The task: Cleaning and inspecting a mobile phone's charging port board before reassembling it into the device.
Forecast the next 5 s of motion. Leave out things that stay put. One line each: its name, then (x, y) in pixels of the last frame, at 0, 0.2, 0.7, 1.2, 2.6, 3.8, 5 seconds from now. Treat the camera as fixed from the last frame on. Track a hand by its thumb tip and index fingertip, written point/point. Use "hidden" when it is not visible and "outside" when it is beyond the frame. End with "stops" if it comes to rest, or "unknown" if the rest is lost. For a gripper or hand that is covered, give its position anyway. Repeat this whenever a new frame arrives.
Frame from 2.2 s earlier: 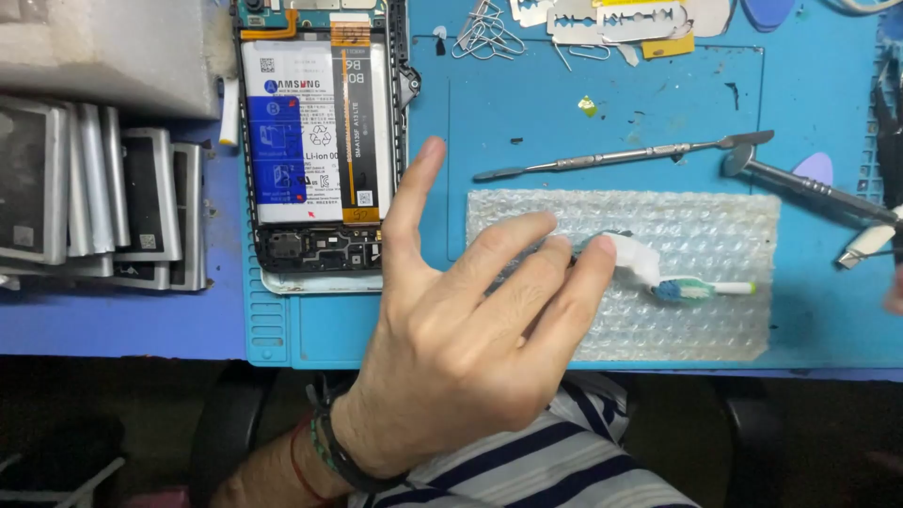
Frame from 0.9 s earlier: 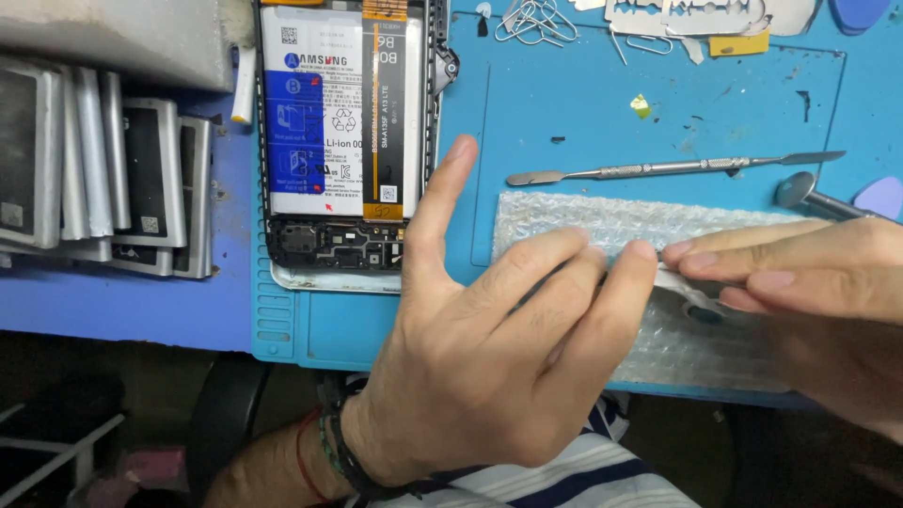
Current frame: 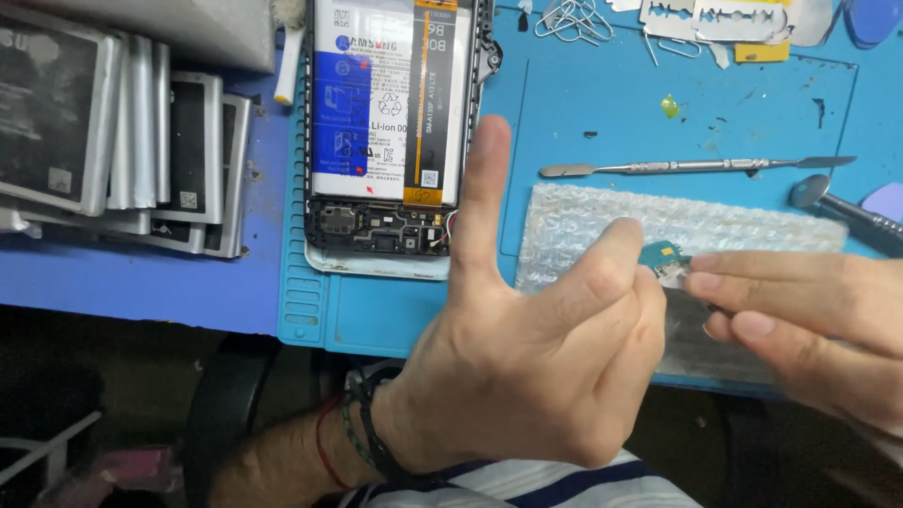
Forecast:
small white wipe: (677, 278) (682, 281) (680, 280) (681, 283) (683, 287) (706, 285) (696, 246)
metal tweezers: hidden hidden hidden hidden hidden (773, 428) (838, 175)
left hand: (644, 276)/(616, 305) (644, 272)/(626, 285) (646, 274)/(632, 289) (643, 274)/(628, 297) (660, 276)/(639, 285) (640, 239)/(630, 278) (667, 270)/(661, 293)
right hand: (765, 333)/(718, 278) (749, 373)/(727, 309) (742, 373)/(723, 331) (756, 353)/(716, 294) (761, 354)/(740, 304) (736, 295)/(759, 236) (711, 238)/(705, 220)

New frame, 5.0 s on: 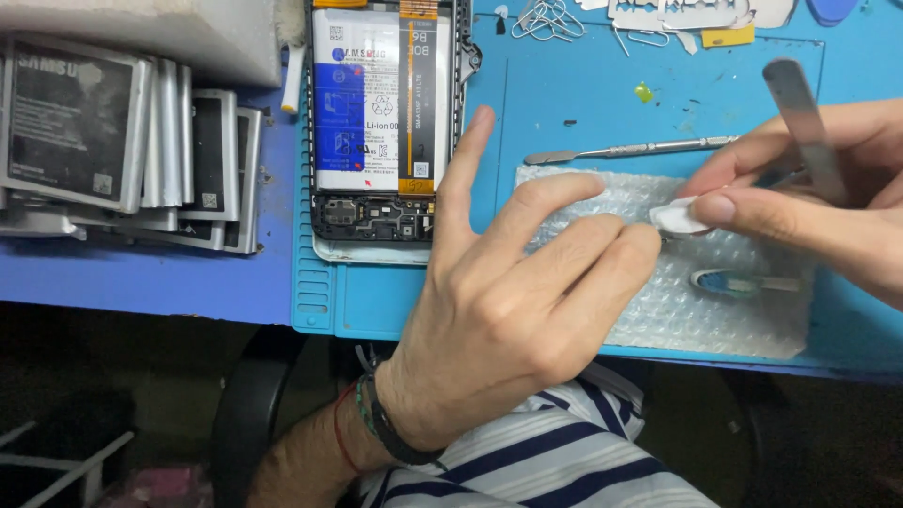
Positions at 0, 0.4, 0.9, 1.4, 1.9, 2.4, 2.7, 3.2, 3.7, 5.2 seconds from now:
small white wipe: (680, 216) (678, 224) (692, 217) (688, 210) (686, 205) (682, 206) (682, 207) (691, 216) hidden (655, 200)
metal tweezers: (807, 134) (780, 149) (824, 124) (850, 225) (749, 243) (732, 246) (725, 245) hidden hidden (765, 111)
left hand: (631, 219)/(631, 245) (646, 216)/(641, 252) (646, 217)/(637, 247) (649, 203)/(631, 243) (640, 203)/(639, 237) (639, 203)/(635, 241) (644, 210)/(639, 238) (647, 209)/(668, 215) (643, 209)/(674, 192) (620, 189)/(614, 230)
right hand: (693, 207)/(687, 191) (679, 223)/(675, 208) (770, 226)/(736, 141) (814, 220)/(787, 214) (780, 237)/(778, 222) (765, 244)/(697, 237) (737, 248)/(702, 248) (721, 254)/(749, 228) (720, 222)/(762, 208) (675, 154)/(710, 136)

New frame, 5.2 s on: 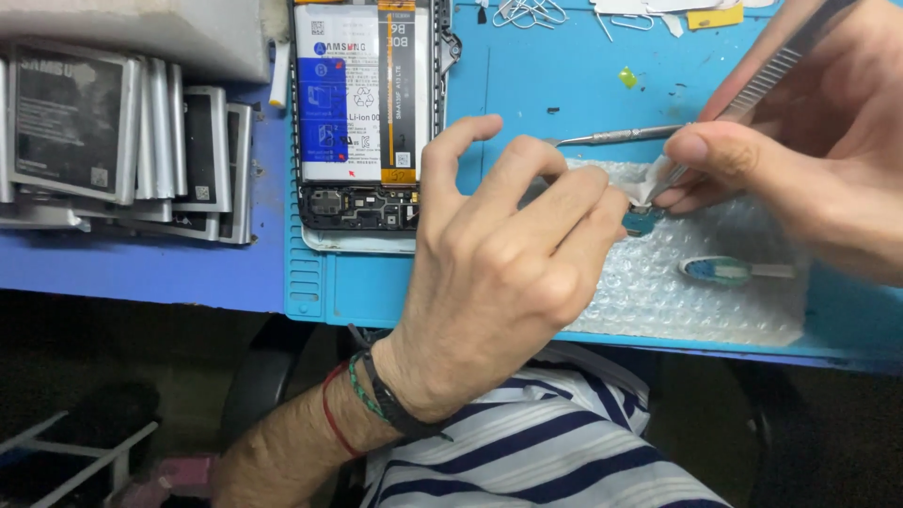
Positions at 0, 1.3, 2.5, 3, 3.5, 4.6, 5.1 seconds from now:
small white wipe: (642, 185) (639, 187) (633, 188) (632, 189) (639, 189) (644, 194) (621, 191)
metal tweezers: (755, 92) (762, 93) (739, 84) (748, 91) (760, 90) (763, 99) (743, 89)
left hand: (601, 173)/(598, 215) (582, 180)/(585, 230) (587, 185)/(586, 233) (583, 185)/(584, 239) (586, 183)/(583, 235) (577, 187)/(584, 244) (578, 192)/(584, 242)
right hand: (665, 139)/(701, 119) (652, 140)/(691, 129) (655, 150)/(699, 121) (652, 149)/(699, 127) (659, 147)/(704, 125) (658, 154)/(696, 138) (650, 149)/(694, 107)

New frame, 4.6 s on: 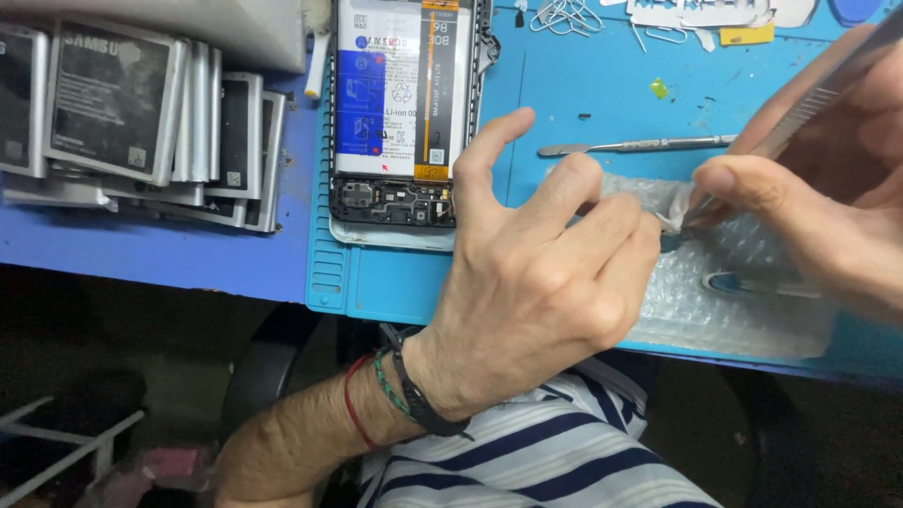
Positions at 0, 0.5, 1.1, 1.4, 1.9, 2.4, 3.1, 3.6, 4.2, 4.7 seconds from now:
small green charging port circuit board: (667, 241) (669, 240) (667, 242) (671, 242) (673, 244) (677, 248) (673, 255) (669, 261) (670, 265) (670, 268)
small white wipe: (673, 206) (650, 202) (651, 202) (656, 202) (673, 209) (681, 218) (678, 222) (769, 288) (749, 334) (828, 235)
metal tweezers: (793, 120) (776, 111) (785, 119) (792, 112) (776, 111) (795, 136) (820, 170) (769, 397) (740, 389) (810, 360)
left hand: (613, 195)/(613, 251) (614, 200)/(613, 249) (611, 196)/(608, 253) (613, 194)/(610, 254) (611, 197)/(611, 254) (627, 207)/(622, 258) (635, 206)/(631, 247) (640, 218)/(614, 276) (745, 342)/(705, 296) (666, 260)/(647, 241)
right hand: (685, 168)/(723, 154) (678, 162)/(723, 124) (686, 156)/(727, 133) (690, 160)/(732, 127) (678, 177)/(718, 149) (874, 105)/(838, 141) (686, 196)/(690, 198) (854, 325)/(786, 300) (780, 322)/(750, 364) (815, 274)/(816, 292)

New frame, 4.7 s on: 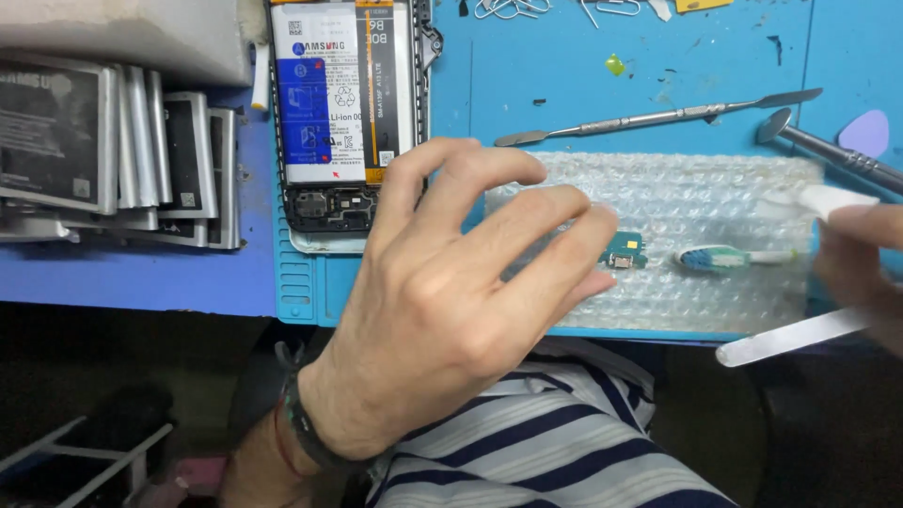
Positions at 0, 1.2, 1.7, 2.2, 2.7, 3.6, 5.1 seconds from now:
small green charging port circuit board: (621, 251) (752, 188) (768, 175) (766, 180) (783, 156) (610, 283) hidden
small white wipe: (825, 200) hidden hidden hidden hidden (744, 167) (744, 167)
metal tweezers: (811, 332) (863, 249) outside outside outside (882, 87) (882, 87)
cut-off toothbrush head: (734, 258) (734, 258) (734, 258) (734, 258) (734, 258) (691, 266) outside
left hand: (619, 243)/(592, 225) (783, 268)/(760, 215) (862, 258)/(817, 193) (884, 254)/(818, 195) (787, 244)/(760, 203) (598, 318)/(598, 287) outside
right hand: (815, 242)/(817, 261) (755, 175)/(727, 155) (779, 168)/(717, 151) (771, 175)/(713, 159) (771, 170)/(722, 135) (701, 285)/(685, 240) outside

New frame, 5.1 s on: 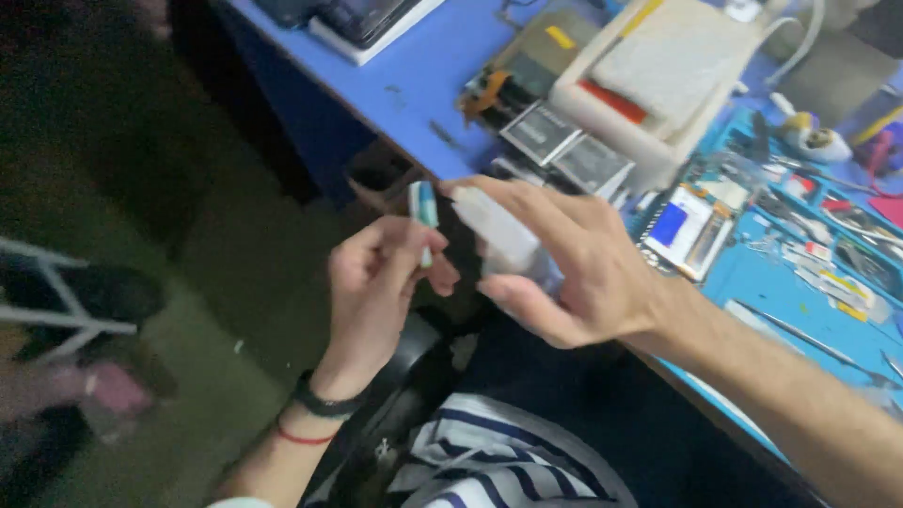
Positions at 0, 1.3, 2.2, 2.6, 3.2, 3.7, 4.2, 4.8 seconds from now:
small green charging port circuit board: hidden hidden (842, 380) (803, 382) (866, 378) (828, 358) stops
cut-off toothbrush head: (423, 216) (435, 240) outside outside (888, 442) (834, 400) (811, 370) (818, 372)
left hand: (420, 234)/(442, 248) (428, 254)/(448, 268) (812, 447)/(835, 437) (781, 354)/(803, 387) (849, 409)/(855, 361) (830, 390)/(810, 346) (824, 376)/(802, 344) (827, 379)/(803, 346)
right hand: (501, 268)/(472, 177) outside (898, 490)/(902, 480) (876, 467)/(886, 458) (852, 456)/(873, 448) (831, 421)/(834, 416) (797, 387)/(814, 392) (803, 395)/(819, 390)

